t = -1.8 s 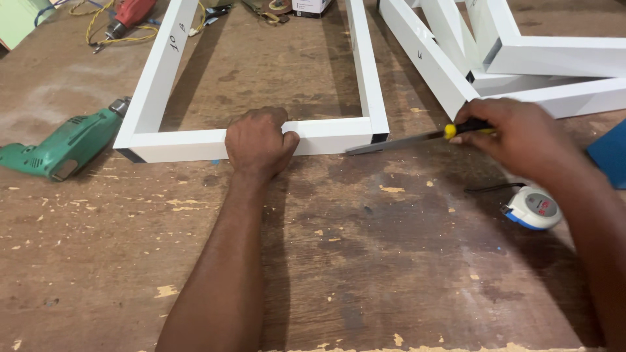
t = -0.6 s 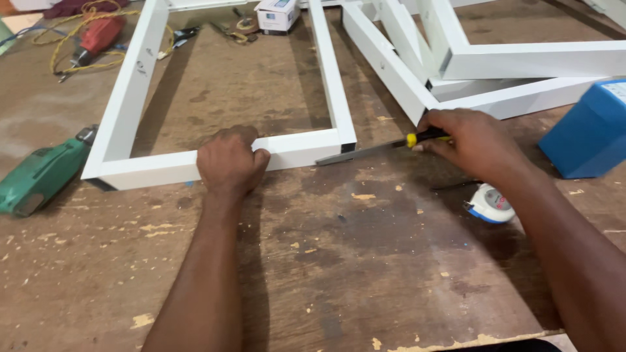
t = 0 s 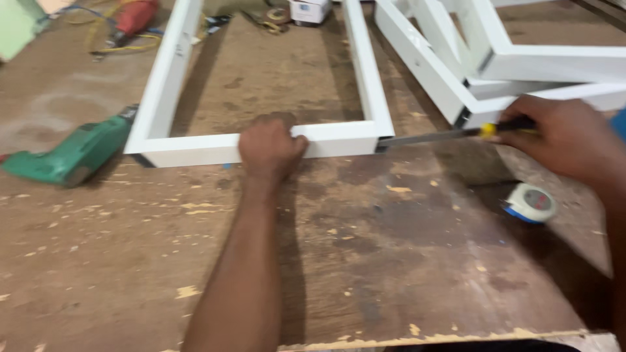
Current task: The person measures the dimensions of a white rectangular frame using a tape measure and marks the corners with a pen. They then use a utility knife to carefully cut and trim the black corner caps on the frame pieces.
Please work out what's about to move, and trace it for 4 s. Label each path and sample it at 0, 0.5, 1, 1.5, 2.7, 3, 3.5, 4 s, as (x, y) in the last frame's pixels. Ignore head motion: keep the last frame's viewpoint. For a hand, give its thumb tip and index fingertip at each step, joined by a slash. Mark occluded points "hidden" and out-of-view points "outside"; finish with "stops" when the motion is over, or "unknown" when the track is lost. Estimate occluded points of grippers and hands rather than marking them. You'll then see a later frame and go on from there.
metal file with yellow and black handle: (460, 134) (457, 188) (422, 202) (417, 183) (412, 189) (410, 189) (405, 179) (404, 180)
left hand: (297, 136)/(288, 132) (301, 139)/(295, 135) (311, 142)/(296, 132) (311, 145)/(296, 134) (306, 144)/(291, 132) (314, 142)/(299, 123) (320, 143)/(316, 127) (321, 143)/(317, 127)
right hand: (499, 142)/(505, 124) (484, 235)/(500, 220) (438, 249)/(446, 213) (428, 222)/(430, 186) (424, 230)/(428, 198) (419, 223)/(422, 192) (401, 214)/(411, 190) (404, 215)/(412, 192)

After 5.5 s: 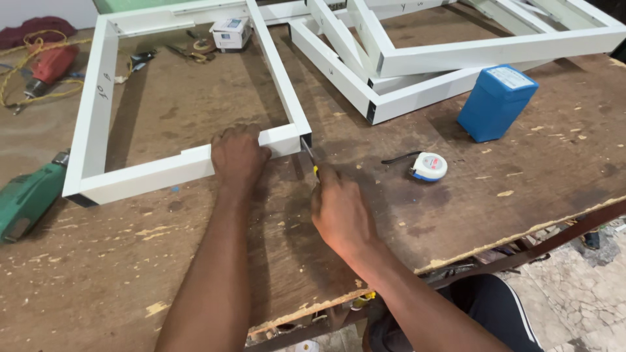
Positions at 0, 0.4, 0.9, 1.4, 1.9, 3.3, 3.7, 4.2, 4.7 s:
metal file with yellow and black handle: (314, 164) (349, 185) (303, 107) (304, 132) (301, 132) (299, 123) (302, 128) (305, 122) (305, 121)
left hand: (264, 150)/(258, 135) (261, 150)/(256, 135) (259, 150)/(244, 131) (257, 153)/(243, 134) (232, 155)/(220, 144) (249, 152)/(235, 139) (246, 152)/(233, 141) (242, 152)/(227, 141) (241, 153)/(227, 143)
right hand: (320, 196)/(323, 170) (371, 213)/(366, 189) (328, 125)/(330, 116) (335, 141)/(331, 127) (332, 140)/(329, 128) (328, 140)/(317, 124) stops

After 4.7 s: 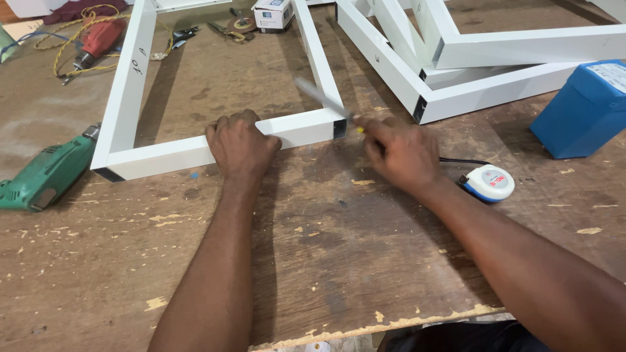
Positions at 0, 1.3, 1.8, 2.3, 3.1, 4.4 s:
metal file with yellow and black handle: (342, 113) (331, 119) (336, 114) stops

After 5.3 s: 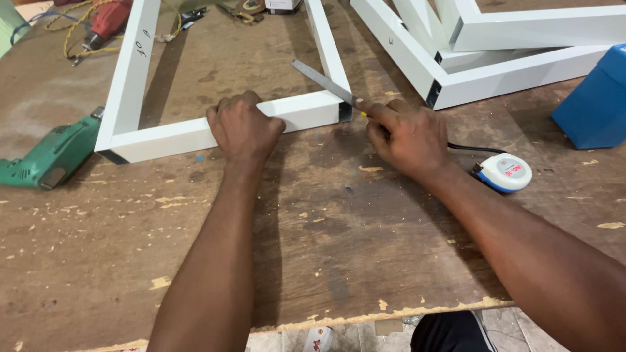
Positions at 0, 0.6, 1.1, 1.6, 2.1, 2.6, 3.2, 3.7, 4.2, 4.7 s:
white rectangular aluminium frame: (227, 57) (226, 47) (229, 52) (210, 47) (215, 53) stops
metal file with yellow and black handle: (346, 97) (344, 92) (349, 88) (359, 77) (359, 84) (353, 90) (352, 90) (350, 91) (354, 89) (357, 88)
left hand: (270, 125)/(259, 115) (240, 126)/(229, 118) (252, 131)/(241, 129) (253, 129)/(238, 117) (256, 128)/(242, 114) stops
right hand: (370, 124)/(360, 104) (368, 122)/(362, 102) (373, 118)/(365, 94) (378, 110)/(375, 85) (383, 114)/(370, 91) (383, 115)/(371, 98) (378, 121)/(367, 101) (380, 119)/(368, 100) (381, 117)/(370, 95) (381, 116)/(371, 92)

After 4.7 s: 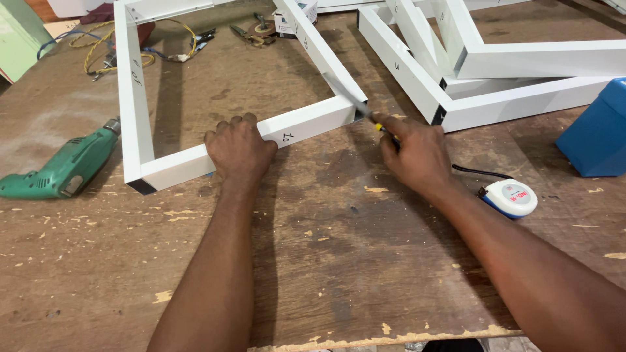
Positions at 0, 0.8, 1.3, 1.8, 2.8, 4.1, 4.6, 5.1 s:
white rectangular aluminium frame: (227, 73) (225, 75) (225, 75) (225, 77) (224, 79) (226, 77) (226, 79) (246, 70)
metal file with yellow and black handle: (364, 110) (371, 108) (376, 106) (370, 107) (373, 107) (356, 116) (346, 116) (358, 98)
left hand: (269, 146)/(252, 132) (268, 146)/(252, 132) (268, 146)/(252, 133) (267, 146)/(252, 132) (266, 145)/(252, 132) (266, 146)/(251, 134) (238, 144)/(226, 139) (210, 178)/(208, 153)
right hand: (387, 138)/(377, 115) (388, 139)/(379, 118) (388, 138)/(380, 117) (386, 138)/(376, 119) (388, 137)/(377, 116) (386, 141)/(376, 121) (373, 145)/(363, 123) (376, 132)/(369, 108)

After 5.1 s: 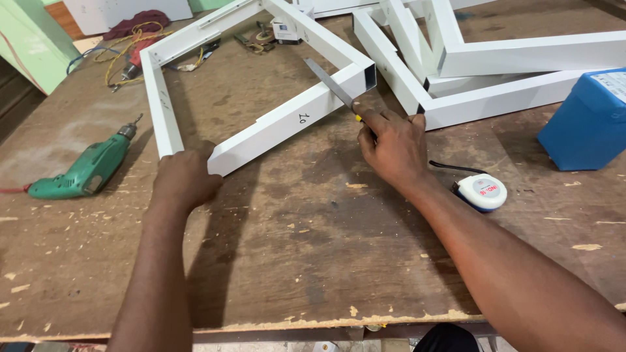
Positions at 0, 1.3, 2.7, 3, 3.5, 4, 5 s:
white rectangular aluminium frame: (245, 76) (236, 85) outside outside (188, 52) (232, 52) (243, 43)
metal file with yellow and black handle: (345, 99) (395, 69) (406, 40) (392, 48) (371, 66) (365, 74) (361, 82)
left hand: (213, 177)/(212, 154) (189, 165)/(184, 157) outside outside (212, 77)/(202, 52) (246, 83)/(242, 50) (248, 68)/(248, 41)
right hand: (364, 131)/(356, 108) (408, 98)/(406, 76) (408, 81)/(419, 57) (397, 84)/(404, 60) (382, 96)/(384, 76) (377, 102)/(380, 83) (369, 111)/(372, 88)

